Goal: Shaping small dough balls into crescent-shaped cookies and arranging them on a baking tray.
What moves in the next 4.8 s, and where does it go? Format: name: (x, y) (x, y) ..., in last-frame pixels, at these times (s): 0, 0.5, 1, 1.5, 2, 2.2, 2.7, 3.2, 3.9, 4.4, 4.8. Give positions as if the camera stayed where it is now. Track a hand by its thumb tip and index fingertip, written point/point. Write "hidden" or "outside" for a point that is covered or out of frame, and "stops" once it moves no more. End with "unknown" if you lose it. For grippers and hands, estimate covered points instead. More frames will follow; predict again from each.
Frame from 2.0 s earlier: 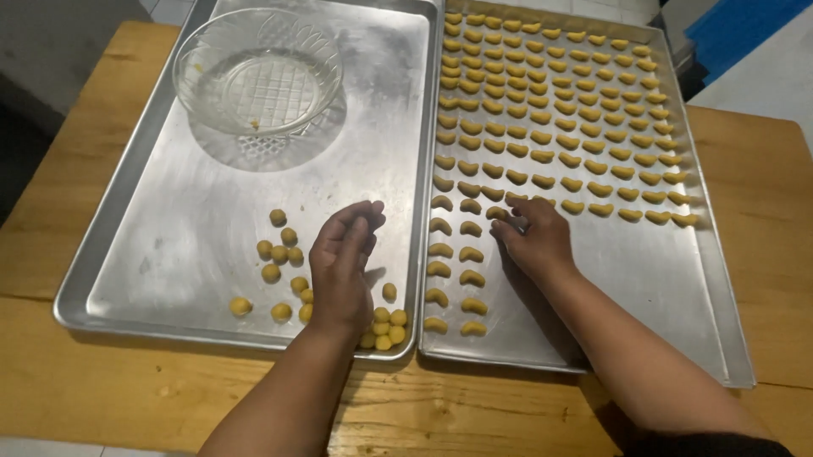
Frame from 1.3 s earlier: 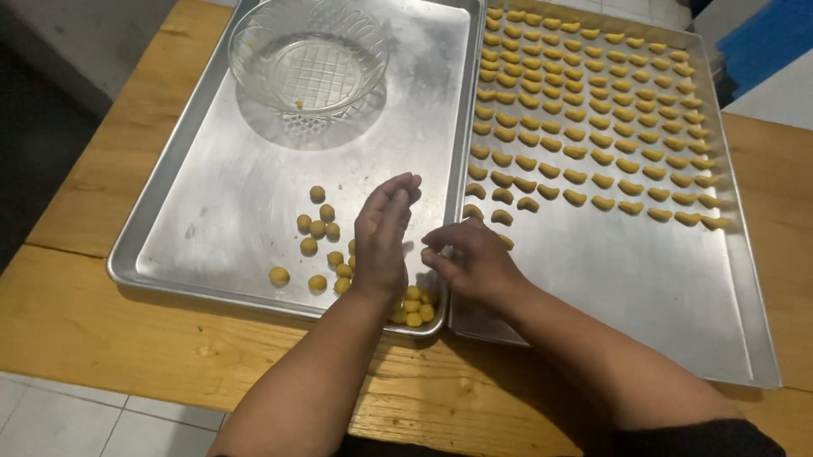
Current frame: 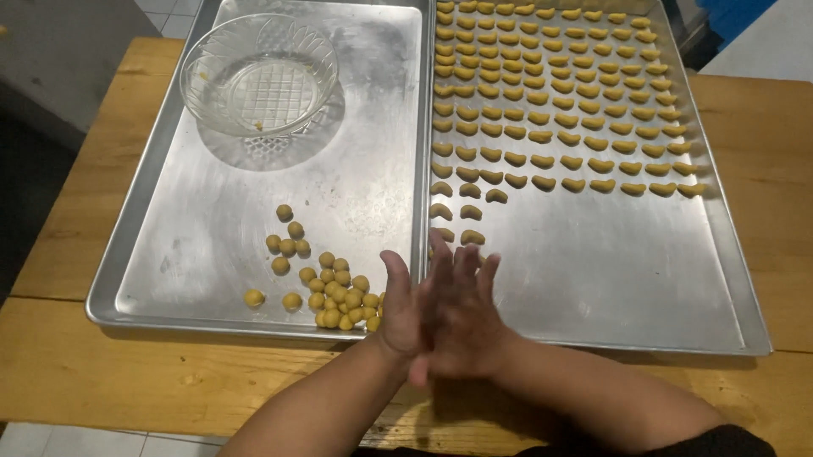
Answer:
yellow dough piece: hidden hidden hidden (437, 295) (447, 295) (456, 296) (498, 211) stops
yellow dough piece: (385, 299) (385, 299) (385, 299) (385, 299) (385, 299) (385, 299) (385, 299) (385, 299) (393, 293) (425, 292) hidden
left hand: (382, 255)/(448, 228) (388, 266)/(456, 220) (387, 252)/(455, 224) (364, 247)/(433, 217) (407, 259)/(416, 213) (437, 273)/(413, 226) (341, 237)/(331, 200) (280, 220)/(292, 174) (339, 203)/(355, 184) (361, 228)/(444, 211) (390, 248)/(454, 220)
right hand: (405, 390)/(414, 278) (431, 264)/(483, 206) (418, 390)/(430, 273) (444, 318)/(443, 275) (448, 302)/(445, 289) (449, 300)/(446, 290) (503, 212)/(508, 206) (478, 233)/(486, 215) (391, 308)/(389, 285) (433, 273)/(430, 191) (436, 281)/(470, 184)

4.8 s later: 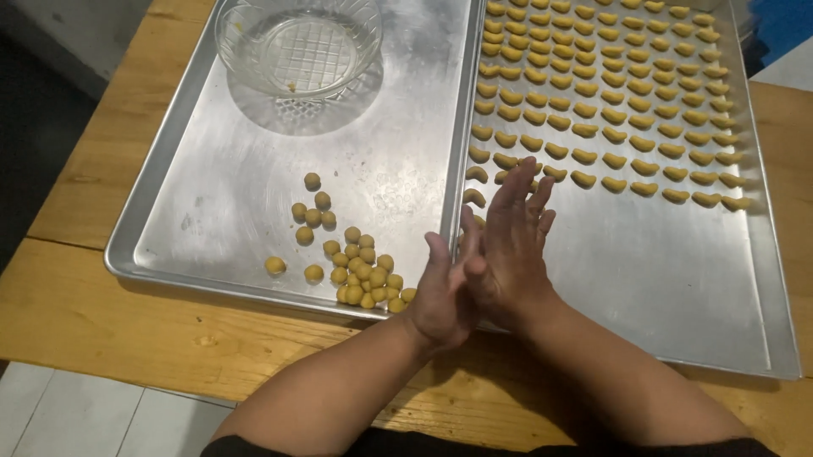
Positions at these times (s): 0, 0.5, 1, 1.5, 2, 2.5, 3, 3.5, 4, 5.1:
yellow dough piece: hidden hidden hidden hidden (470, 282) (478, 284) (474, 279) (538, 218) stops
yellow dough piece: (424, 282) (424, 282) (424, 282) (424, 282) (424, 282) (424, 282) (424, 282) (424, 282) (424, 282) (438, 259)
left hand: (427, 229)/(491, 207) (412, 229)/(488, 209) (419, 236)/(490, 198) (417, 232)/(518, 230) (402, 224)/(473, 198) (464, 228)/(475, 189) (463, 240)/(453, 204) (442, 228)/(440, 195) (353, 190)/(369, 155) (414, 191)/(451, 178)
right hand: (472, 268)/(515, 171) (424, 392)/(453, 247) (456, 320)/(502, 211) (480, 302)/(524, 186) (469, 298)/(473, 274) (471, 297)/(473, 279) (468, 295)/(470, 283) (542, 224)/(548, 218) (536, 231)/(552, 214) (437, 271)/(439, 250)

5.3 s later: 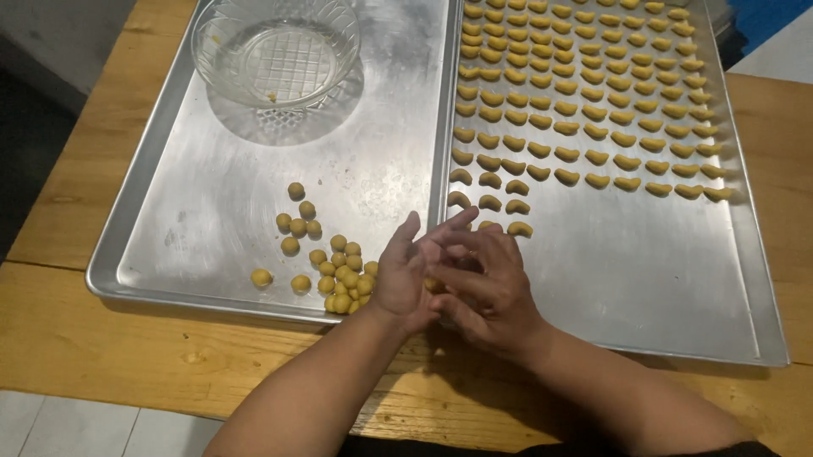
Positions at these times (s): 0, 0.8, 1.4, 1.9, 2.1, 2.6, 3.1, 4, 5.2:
yellow dough piece: (433, 283) hidden hidden hidden (463, 306) (464, 303) (462, 303) (530, 250) (520, 252)
left hand: (408, 226)/(467, 218) (391, 242)/(469, 215) (409, 236)/(481, 218) (408, 232)/(503, 217) (396, 247)/(487, 226) (405, 248)/(464, 212) (433, 256)/(452, 210) (405, 246)/(409, 200) (345, 212)/(348, 178)
right hand: (427, 299)/(426, 272) (437, 325)/(461, 223) (418, 386)/(440, 261) (434, 341)/(465, 235) (502, 309)/(505, 188) (467, 317)/(468, 293) (463, 319)/(464, 292) (529, 257)/(533, 239) (522, 258)/(527, 243)

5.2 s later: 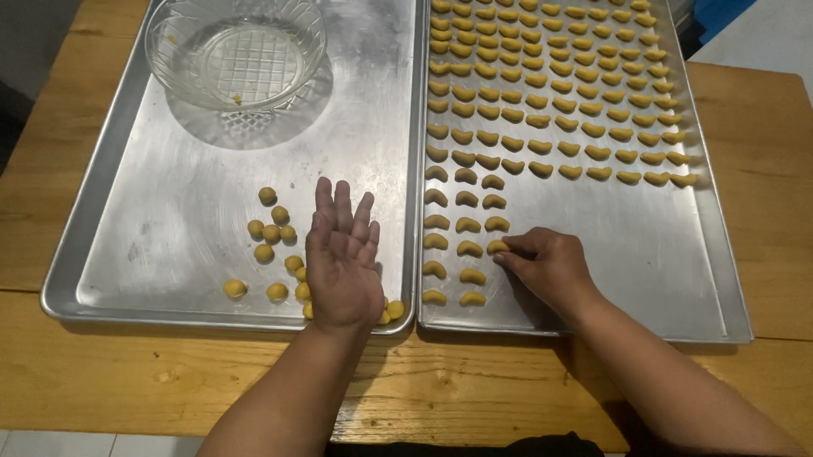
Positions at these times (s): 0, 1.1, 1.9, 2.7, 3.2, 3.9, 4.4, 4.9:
yellow dough piece: (395, 308) (339, 293) (393, 274) hidden hidden hidden (431, 293) (437, 294)
left hand: (316, 216)/(319, 180) (257, 180)/(273, 160) (357, 201)/(423, 201) (338, 238)/(427, 197) (377, 230)/(456, 201) (376, 242)/(450, 207) (358, 235)/(452, 205) (360, 245)/(420, 211)
right hand: (500, 252)/(504, 237) (349, 308)/(349, 280) (419, 260)/(399, 223) (419, 258)/(460, 183) (420, 327)/(456, 207) (428, 297)/(472, 182) (495, 288)/(477, 171) (440, 299)/(441, 276)

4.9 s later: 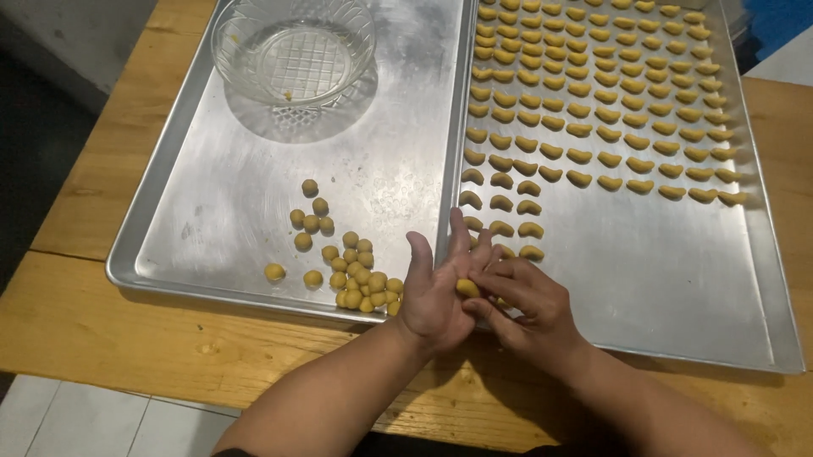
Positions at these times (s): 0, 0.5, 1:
yellow dough piece: (467, 288) (488, 303) (547, 242)
left hand: (394, 237)/(453, 211) (480, 265)/(467, 209) (495, 275)/(461, 210)
right hand: (468, 296)/(471, 273) (485, 311)/(479, 294) (548, 249)/(546, 235)

